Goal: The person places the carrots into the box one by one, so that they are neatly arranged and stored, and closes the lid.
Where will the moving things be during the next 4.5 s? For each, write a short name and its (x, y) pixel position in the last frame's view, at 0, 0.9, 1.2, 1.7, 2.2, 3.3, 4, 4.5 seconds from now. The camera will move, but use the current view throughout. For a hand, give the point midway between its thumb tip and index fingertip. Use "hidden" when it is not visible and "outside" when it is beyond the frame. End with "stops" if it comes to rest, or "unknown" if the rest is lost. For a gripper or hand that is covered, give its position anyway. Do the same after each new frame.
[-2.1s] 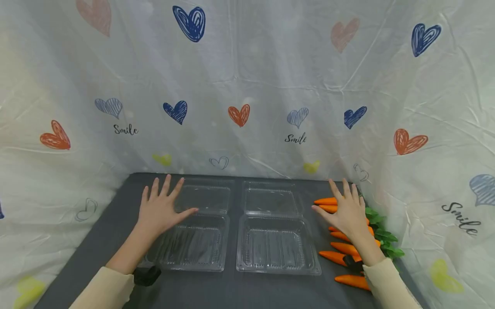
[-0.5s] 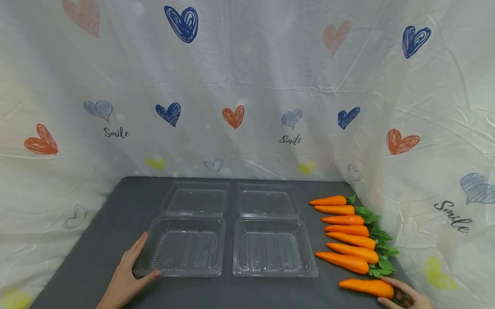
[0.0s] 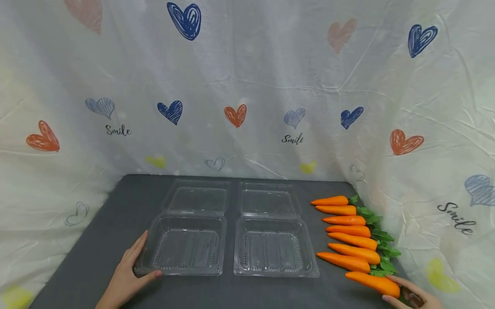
orange toy carrot: (375, 283) (255, 220) (217, 219) (191, 231) (185, 232) stops
right hand: (386, 281) (261, 225) (226, 223) (198, 232) (193, 234) (253, 238) (373, 258) (371, 270)

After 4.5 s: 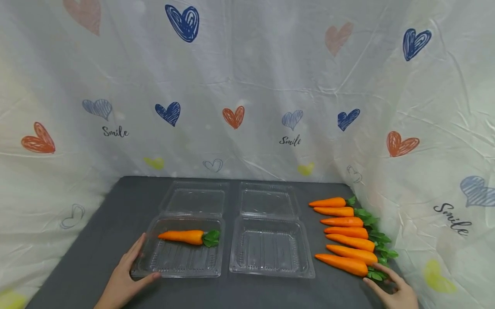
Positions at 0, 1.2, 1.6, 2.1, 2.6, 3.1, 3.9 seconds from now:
orange toy carrot: (345, 264) (335, 257) (328, 257) (328, 259) (334, 258) (321, 231) (200, 233)
right hand: (369, 271) (349, 265) (346, 269) (341, 269) (343, 264) (331, 239) (210, 237)

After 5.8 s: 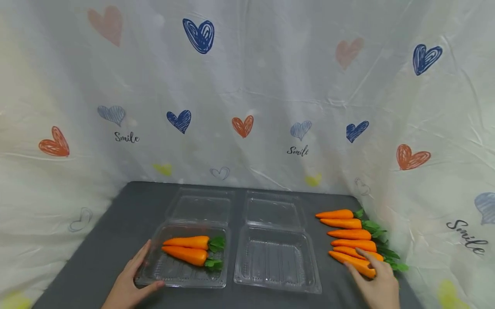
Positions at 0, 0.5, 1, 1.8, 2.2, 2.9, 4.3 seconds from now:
orange toy carrot: (355, 263) (355, 263) (358, 262) (352, 260) (357, 248) (244, 240) (183, 267)
right hand: (350, 258) (380, 274) (373, 276) (365, 270) (368, 259) (257, 247) (196, 267)

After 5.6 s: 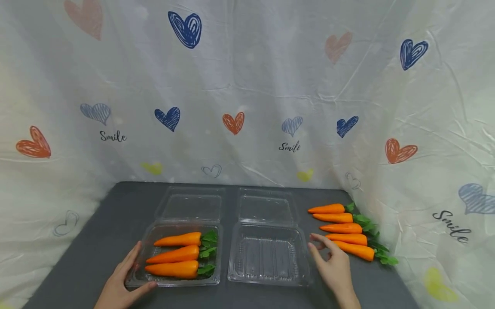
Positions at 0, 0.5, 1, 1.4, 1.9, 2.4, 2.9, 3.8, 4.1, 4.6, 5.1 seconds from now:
orange toy carrot: (354, 249) (354, 249) (353, 250) (352, 251) (348, 254) (342, 251) (322, 235) (207, 235) (184, 245) (173, 256) (169, 266)

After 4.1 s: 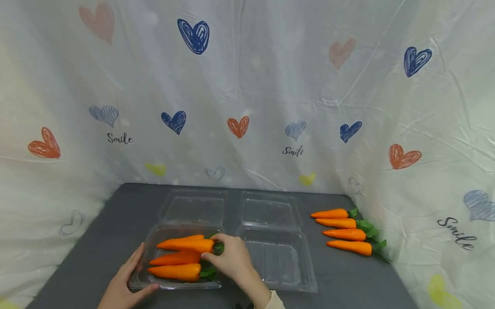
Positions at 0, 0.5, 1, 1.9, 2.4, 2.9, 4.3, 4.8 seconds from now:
orange toy carrot: (189, 245) (178, 257) (172, 267) stops
clear plastic clamshell box: (183, 254) (183, 254) (183, 254) (180, 256) (181, 257) (181, 256) (175, 262) (174, 263)
left hand: (150, 260) (152, 261) (143, 258) (155, 228) (154, 227) (149, 228) (129, 271) (124, 281)
right hand: (203, 248) (190, 258) (199, 240) (222, 229) (221, 227) (221, 227) (213, 271) (209, 287)

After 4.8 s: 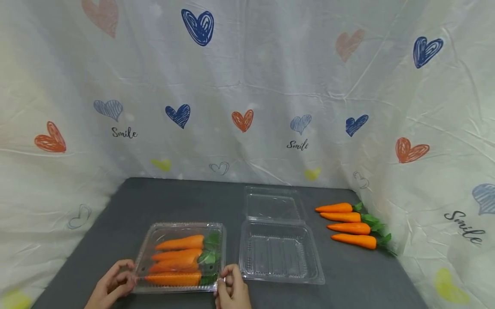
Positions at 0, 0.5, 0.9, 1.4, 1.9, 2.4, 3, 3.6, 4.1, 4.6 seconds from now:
orange toy carrot: (183, 243) (183, 243) (183, 243) (168, 212) (163, 202) stops
orange toy carrot: (176, 255) (176, 255) (176, 255) (161, 220) (156, 210) stops
orange toy carrot: (176, 278) (176, 278) (176, 278) (160, 238) (154, 227) stops
orange toy carrot: (178, 265) (178, 265) (178, 265) (161, 228) (155, 217) stops
clear plastic clamshell box: (180, 257) (182, 254) (180, 252) (164, 221) (157, 210) stops
left hand: (131, 274) (132, 277) (135, 262) (131, 232) (117, 217) (170, 233) (256, 257) (252, 255) stops
right hand: (216, 280) (216, 279) (210, 271) (190, 235) (186, 223) (234, 253) (356, 240) (370, 241) (367, 245) (364, 244)

